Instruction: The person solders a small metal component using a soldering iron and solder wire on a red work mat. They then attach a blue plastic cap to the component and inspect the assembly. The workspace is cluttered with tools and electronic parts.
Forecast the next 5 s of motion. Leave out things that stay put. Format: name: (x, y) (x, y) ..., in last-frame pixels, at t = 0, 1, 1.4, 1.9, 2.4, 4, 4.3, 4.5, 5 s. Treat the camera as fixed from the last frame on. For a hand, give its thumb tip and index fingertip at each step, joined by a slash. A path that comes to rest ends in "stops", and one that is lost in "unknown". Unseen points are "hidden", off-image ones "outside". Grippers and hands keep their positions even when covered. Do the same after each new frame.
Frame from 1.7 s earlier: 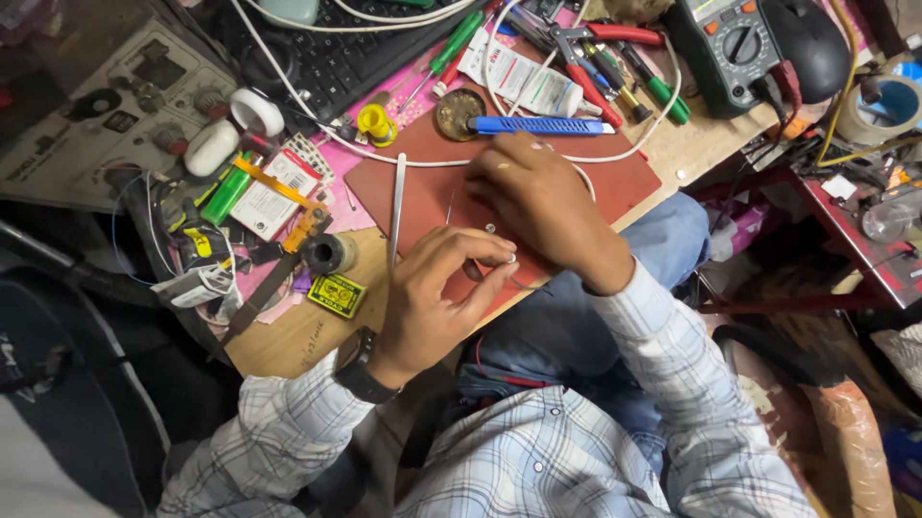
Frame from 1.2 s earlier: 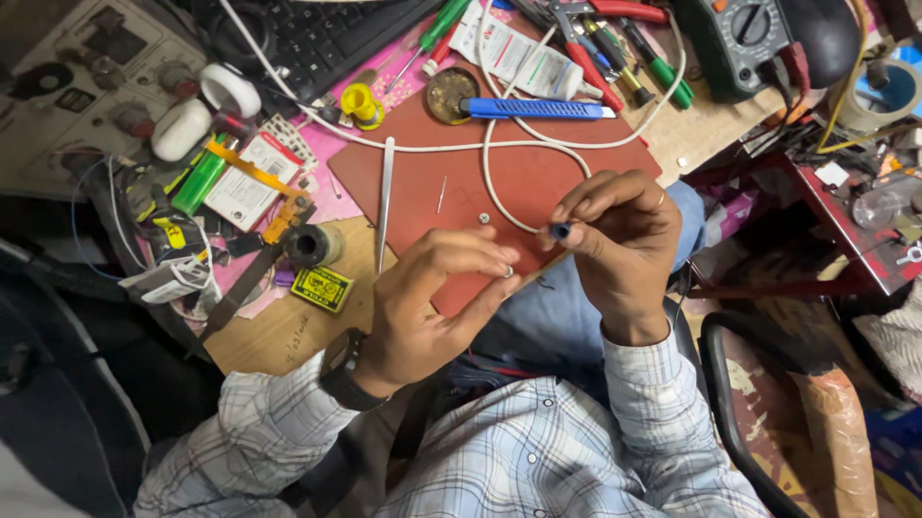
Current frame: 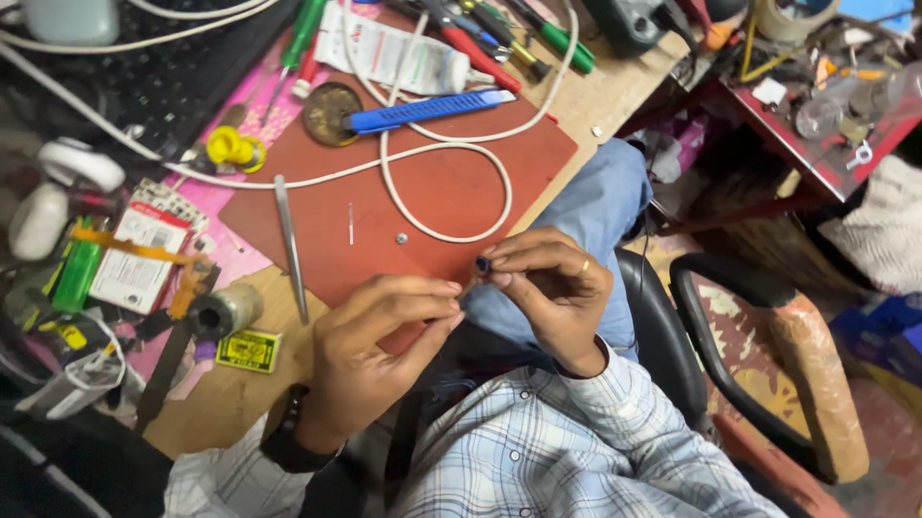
small blue plastic cap: (483, 265) (520, 331) (504, 343) hidden hidden hidden hidden hidden hidden
wired blue earbud with small metal component: (457, 301) (497, 339) (483, 349) hidden hidden hidden hidden hidden hidden
left hand: (450, 317)/(447, 303) (500, 346)/(500, 316) (489, 359)/(485, 331) (469, 377)/(478, 359) (482, 374)/(487, 358) (456, 415)/(459, 402) (460, 401)/(465, 391) (466, 395)/(473, 384) (466, 407)/(471, 399)
right hand: (497, 275)/(500, 267) (527, 339)/(557, 325) (516, 348)/(542, 333) (508, 375)/(517, 360) (648, 291)/(663, 262) unknown

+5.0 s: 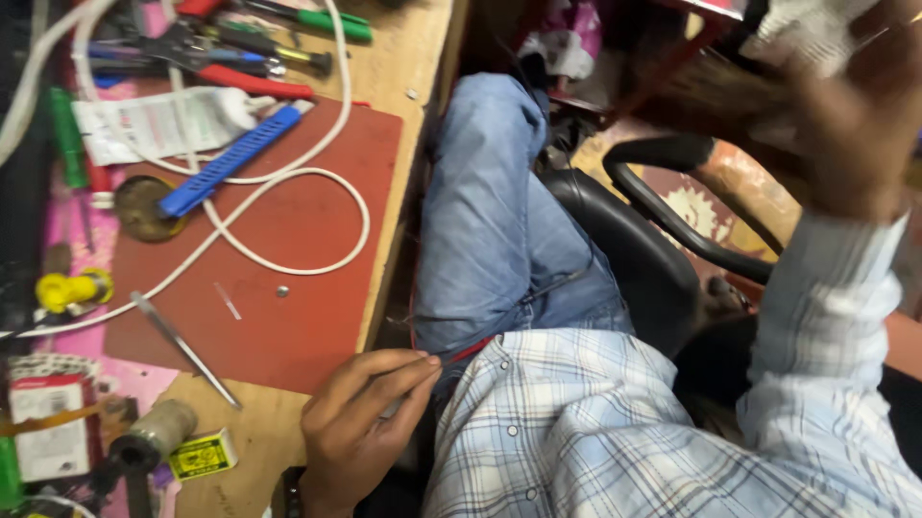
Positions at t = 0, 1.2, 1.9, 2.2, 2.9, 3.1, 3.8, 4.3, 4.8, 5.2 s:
wired blue earbud with small metal component: hidden (463, 329) (456, 334) (458, 332) (443, 345) (442, 345) (432, 341) stops
left hand: (430, 371)/(426, 362) (466, 345)/(460, 336) (454, 339)/(449, 328) (459, 338)/(450, 327) (456, 341)/(449, 331) (452, 341)/(443, 330) (447, 336)/(436, 325) stops
right hand: (791, 47)/outside (501, 319)/(495, 307) (486, 318)/(480, 308) (490, 313)/(486, 289) (486, 310)/(486, 289) (485, 312)/(485, 290) (482, 301)/(473, 292) (478, 299)/(466, 296) stops

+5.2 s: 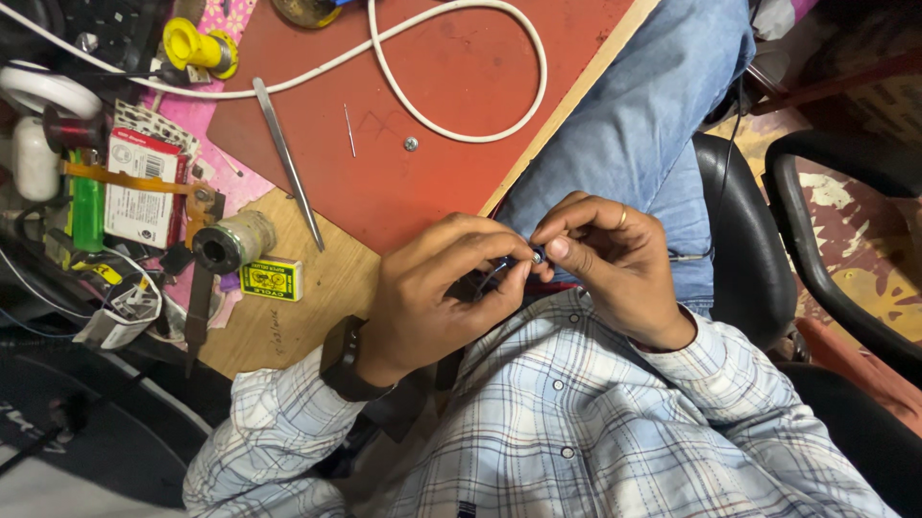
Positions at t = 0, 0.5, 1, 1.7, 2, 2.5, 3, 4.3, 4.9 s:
small blue plastic cap: (539, 253) (541, 250) (538, 249) (541, 247) (541, 248) (537, 247) (530, 250) (526, 230) (532, 236)
wired blue earbud with small metal component: (507, 263) (506, 260) (507, 259) (519, 259) (520, 260) (518, 259) hidden (501, 242) (513, 244)
left hand: (523, 266)/(519, 247) (526, 263)/(522, 244) (526, 262)/(518, 243) (530, 260)/(525, 243) (531, 262)/(529, 242) (529, 261)/(524, 243) (520, 263)/(525, 256) (508, 248)/(501, 217) (518, 253)/(511, 227)
right hand: (552, 241)/(544, 236) (554, 241)/(544, 233) (552, 236)/(541, 231) (554, 232)/(540, 225) (555, 233)/(542, 229) (552, 235)/(537, 228) (543, 238)/(532, 231) (532, 234)/(533, 215) (539, 236)/(535, 216)

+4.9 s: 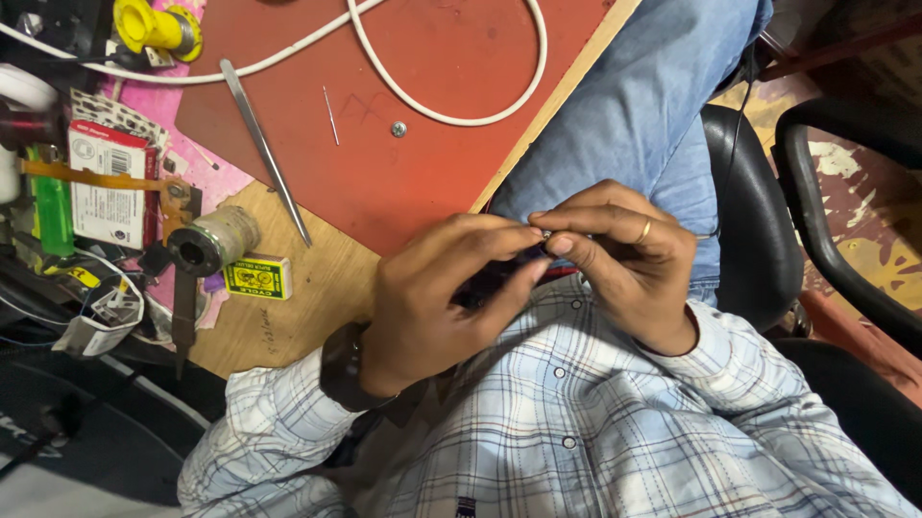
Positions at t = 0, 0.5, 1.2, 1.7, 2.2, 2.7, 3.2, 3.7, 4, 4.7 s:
small blue plastic cap: (546, 237) (542, 245) (536, 257) (544, 276) (537, 283) (540, 288) (544, 284) (537, 271) (539, 272) (546, 274)
wired blue earbud with small metal component: (530, 253) (559, 258) (529, 260) (540, 280) (533, 286) (536, 291) hidden hidden hidden hidden
left hand: (534, 261)/(528, 235) (550, 265)/(552, 241) (522, 271)/(518, 245) (520, 285)/(524, 263) (526, 297)/(518, 275) (526, 303)/(518, 285) (516, 297)/(522, 285) (511, 282)/(520, 266) (510, 279)/(523, 261) (522, 279)/(530, 261)
right hand: (554, 238)/(550, 216) (575, 257)/(593, 229) (538, 257)/(561, 239) (554, 268)/(567, 253) (545, 280)/(565, 269) (540, 282)/(566, 272) (545, 281)/(570, 270) (544, 274)/(562, 256) (544, 267)/(559, 248) (551, 273)/(559, 245)

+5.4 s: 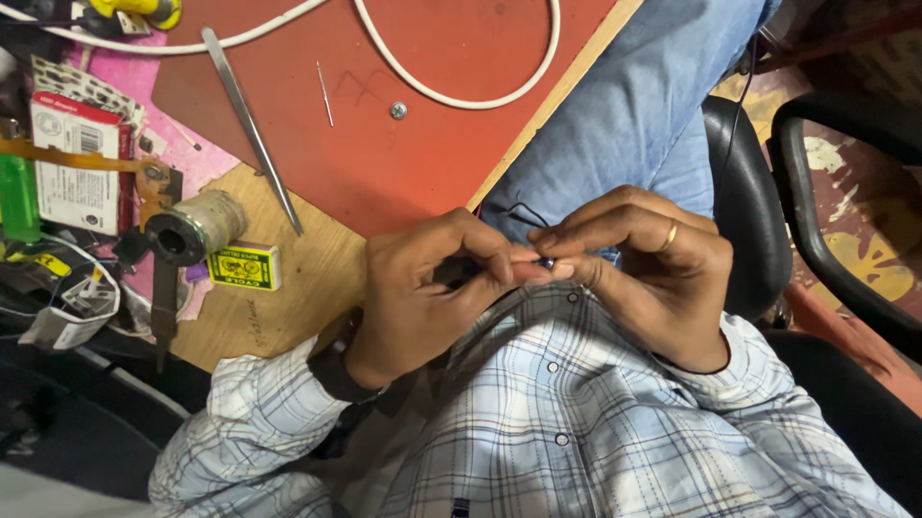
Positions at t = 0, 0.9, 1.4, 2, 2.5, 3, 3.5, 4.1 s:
small blue plastic cap: (547, 263) (565, 308) (562, 290) hidden hidden (544, 185) (532, 209) (542, 178)
wired blue earbud with small metal component: (543, 265) (560, 323) (550, 305) hidden hidden (513, 205) (497, 236) (515, 200)
left hand: (514, 261)/(497, 269) (525, 301)/(491, 283) (541, 296)/(541, 256) (488, 121)/(482, 33) (456, 41)/outside (494, 185)/(523, 131) (474, 212)/(501, 171) (508, 230)/(491, 178)
right hand: (555, 266)/(559, 242) (576, 313)/(574, 286) (563, 290)/(558, 264) (498, 129)/(496, 86) (478, 62)/(467, 23) (550, 183)/(551, 143) (550, 207)/(545, 180) (560, 185)/(570, 173)

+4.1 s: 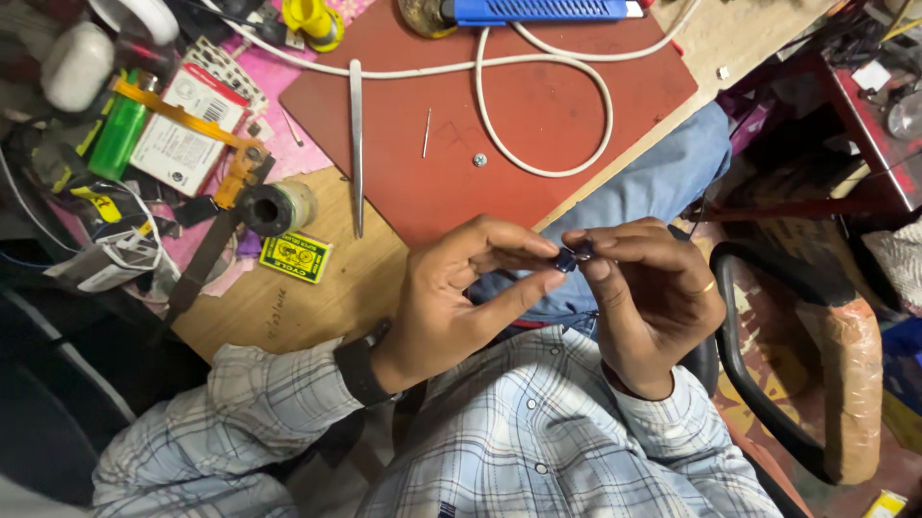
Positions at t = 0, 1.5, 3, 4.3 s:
small blue plastic cap: (583, 250) (580, 278) (564, 267) (565, 249)
left hand: (554, 282)/(551, 241) (545, 290)/(553, 266) (545, 282)/(561, 242) (536, 262)/(549, 229)
right hand: (595, 258)/(605, 251) (594, 277)/(607, 270) (578, 273)/(607, 259) (571, 250)/(586, 238)

